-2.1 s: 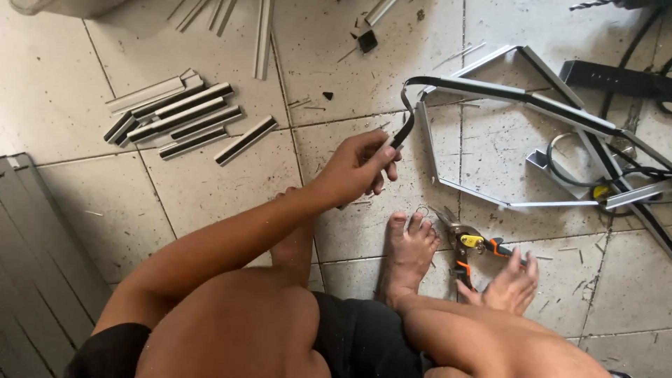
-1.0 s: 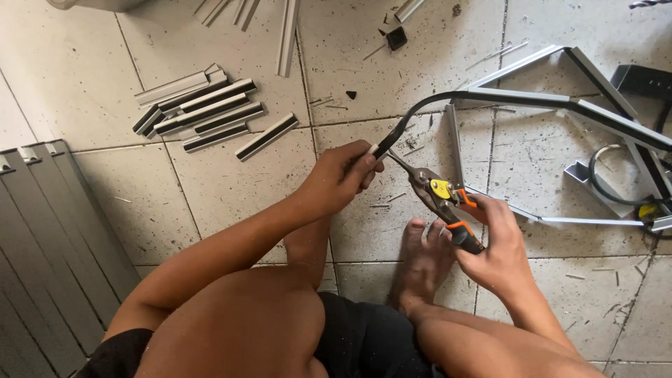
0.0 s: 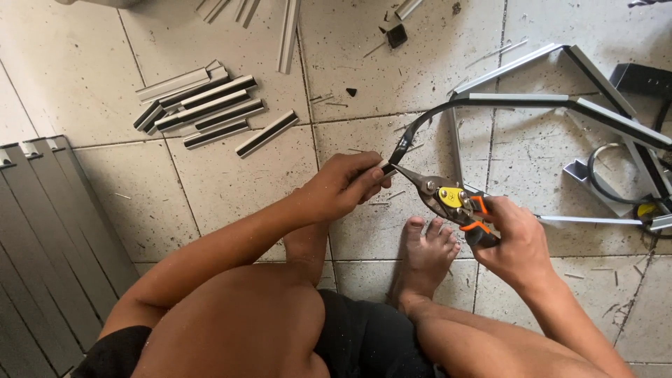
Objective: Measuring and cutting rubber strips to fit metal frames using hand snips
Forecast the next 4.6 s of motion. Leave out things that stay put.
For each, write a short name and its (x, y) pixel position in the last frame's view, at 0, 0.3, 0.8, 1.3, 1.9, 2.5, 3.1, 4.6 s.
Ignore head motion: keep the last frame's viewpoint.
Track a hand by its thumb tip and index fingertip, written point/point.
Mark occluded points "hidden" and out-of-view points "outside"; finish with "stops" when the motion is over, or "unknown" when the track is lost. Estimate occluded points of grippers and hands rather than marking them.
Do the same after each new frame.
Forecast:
orange-handled snips: (448, 201) (445, 202) (438, 205) (442, 206) (450, 209) (443, 211) (444, 213) (464, 226)
long black rubber strip: (428, 113) (427, 117) (414, 99) stops
short aluminium channel piece: (380, 171) (383, 173) (381, 173) (382, 172) (383, 180) (381, 181) (382, 182) (388, 188)
short aluminium channel piece: (518, 100) (509, 110) stops
left hand: (379, 175)/(380, 189) (377, 166)/(384, 187) (376, 169)/(381, 190) (376, 167)/(383, 187) (378, 178)/(381, 194) (378, 181)/(378, 196) (379, 182)/(379, 194) (382, 198)/(404, 182)
right hand: (479, 230)/(482, 206) (460, 236)/(470, 205) (448, 238)/(464, 211) (448, 242)/(464, 204) (459, 237)/(472, 209) (445, 253)/(466, 204) (445, 252)/(470, 208) (462, 265)/(473, 232)

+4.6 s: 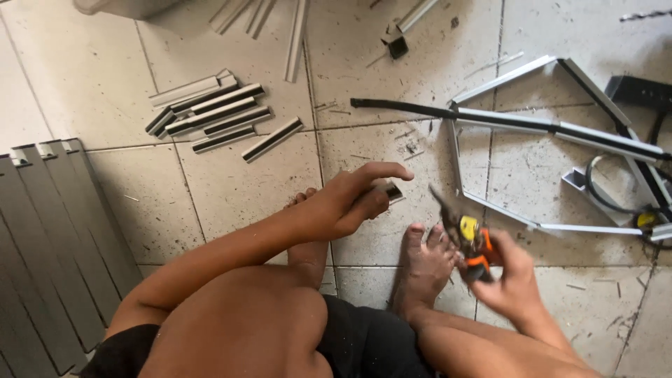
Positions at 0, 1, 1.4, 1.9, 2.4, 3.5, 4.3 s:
orange-handled snips: (465, 233) (477, 277) stops
long black rubber strip: (412, 107) (412, 107) (475, 193) (478, 246) (587, 234) (522, 201) (497, 167)
short aluminium channel piece: (390, 193) (272, 137) stops
short aluminium channel piece: (504, 120) (504, 120) (518, 172) (521, 230) (506, 226) (468, 218) (460, 192)
short aluminium channel piece: (609, 142) (609, 142) (633, 165) (651, 203) (621, 196) (624, 171) (565, 127)
left hand: (384, 201)/(404, 186) (392, 116)/(400, 90) (424, 188)/(426, 184) (442, 154)/(411, 152) (490, 224)/(471, 243) (456, 225)/(435, 246) (452, 201)/(438, 226)
right hand: (465, 271)/(475, 239) (538, 171)/(538, 158) (573, 153)/(552, 142) (610, 217)/(594, 200) (566, 207)/(546, 193) (600, 167)/(589, 158) (527, 158)/(527, 160)

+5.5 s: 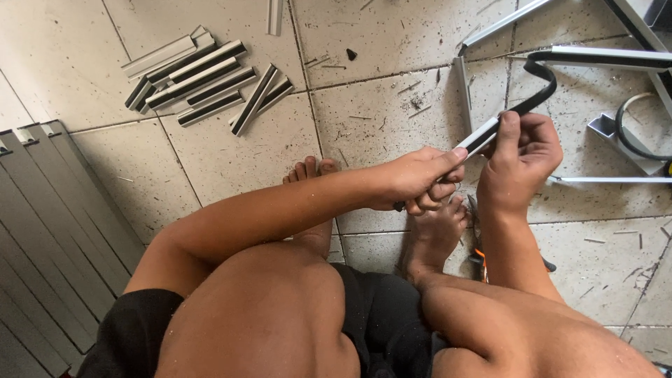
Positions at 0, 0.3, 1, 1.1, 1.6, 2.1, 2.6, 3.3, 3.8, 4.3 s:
long black rubber strip: (542, 94) (542, 89) (541, 82) (542, 81) (540, 81) (537, 81) (537, 89) (536, 89) (533, 90) (529, 89)
right hand: (510, 115)/(507, 127) (510, 108)/(507, 121) (508, 104)/(505, 112) (509, 103)/(506, 111) (507, 103)/(505, 112) (514, 107)/(508, 117) (515, 112)/(513, 122) (513, 108)/(514, 120) (511, 109)/(511, 120) (508, 111)/(507, 122)

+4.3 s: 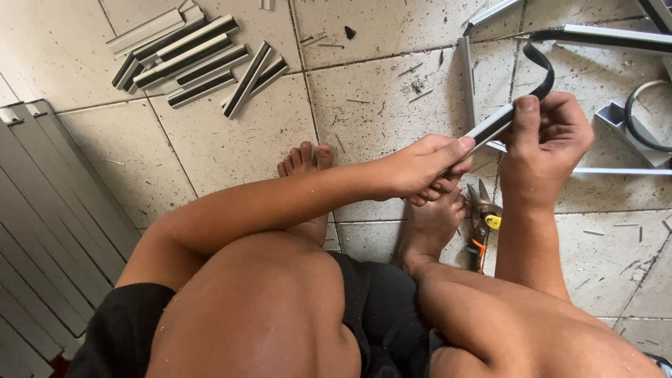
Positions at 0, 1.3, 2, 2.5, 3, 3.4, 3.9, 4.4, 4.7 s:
orange-handled snips: (489, 222) (489, 222) (485, 226) (493, 208) (494, 209) (498, 208) (492, 204) (496, 214) (483, 217)
long black rubber strip: (548, 73) (533, 90) (522, 85) (525, 85) (522, 88) (504, 88) (512, 79) (497, 49) (497, 49)
short aluminium channel piece: (484, 130) (462, 145) (453, 146) (451, 148) (449, 153) (446, 152) (443, 152) (429, 135) (313, 99)
left hand: (468, 139)/(451, 173) (472, 144)/(468, 152) (466, 148)/(466, 157) (462, 145)/(465, 156) (461, 150)/(466, 159) (458, 152)/(469, 156) (454, 154)/(466, 157) (432, 140)/(457, 122) (324, 93)/(337, 83)
right hand: (523, 98)/(522, 109) (508, 146)/(493, 152) (467, 271)/(502, 237) (473, 247)/(495, 205) (483, 241)/(502, 210) (490, 226)/(508, 219) (481, 228)/(503, 218) (473, 243)/(511, 219) (466, 255)/(527, 224)

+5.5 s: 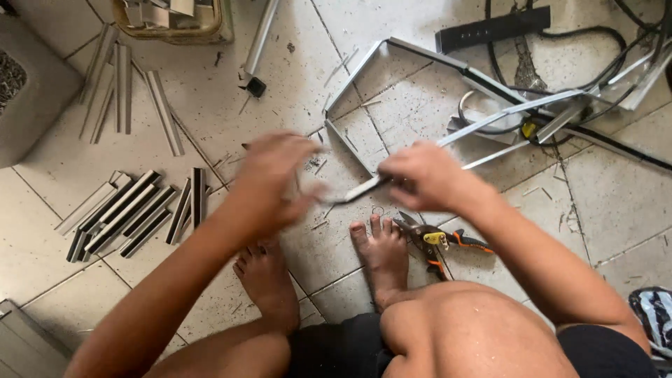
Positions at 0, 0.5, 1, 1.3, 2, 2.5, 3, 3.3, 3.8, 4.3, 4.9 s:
long black rubber strip: (386, 175) (445, 165) (423, 192) (417, 199) (409, 195) (413, 202) (409, 203) (409, 202) (405, 198) (391, 180) (342, 140)
short aluminium channel piece: (363, 189) (387, 200) (384, 206) (380, 226) (385, 204) (390, 211) (390, 210) (390, 210) (386, 206) (369, 197) (306, 182)
left hand: (316, 176)/(315, 146) (365, 217)/(384, 214) (360, 222)/(377, 216) (404, 213)/(404, 224) (398, 206)/(397, 214) (404, 216)/(400, 221) (403, 214)/(396, 220) (402, 215)/(397, 220) (402, 211)/(393, 215) (377, 203)/(372, 218) (332, 188)/(330, 202)
right hand: (392, 180)/(386, 176) (476, 178)/(474, 176) (438, 177)/(436, 184) (437, 180)/(436, 188) (430, 190)/(434, 189) (419, 210)/(427, 193) (419, 206)/(427, 193) (415, 205)/(423, 193) (413, 203)/(421, 189) (417, 171)/(429, 163) (407, 102)/(411, 102)

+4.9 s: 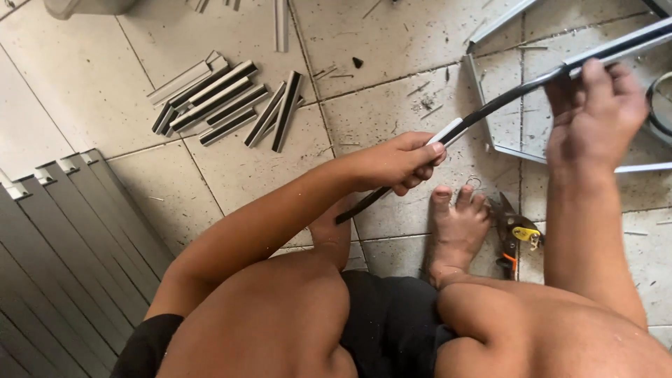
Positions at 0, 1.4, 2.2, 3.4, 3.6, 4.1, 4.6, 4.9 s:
orange-handled snips: (523, 235) (523, 235) (523, 235) (523, 235) (523, 235) (521, 229) (450, 154) (442, 153)
long black rubber strip: (506, 98) (494, 63) (488, 58) (466, 72) (467, 60) (445, 64) (411, 63) (409, 74)
short aluminium channel piece: (439, 138) (439, 129) (436, 126) (422, 134) (423, 134) (408, 126) (361, 119) (357, 124)
left hand: (442, 150)/(433, 165) (441, 136)/(438, 158) (440, 127)/(436, 156) (432, 130)/(430, 155) (428, 126)/(425, 155) (410, 121)/(424, 133) (371, 119)/(380, 132) (368, 126)/(374, 140)
right hand: (583, 70)/(589, 70) (463, 103)/(467, 99) (462, 90)/(471, 97) (480, 122)/(480, 115) (507, 194)/(521, 171) (482, 242)/(506, 224) (476, 211)/(478, 158) (471, 209)/(466, 161)

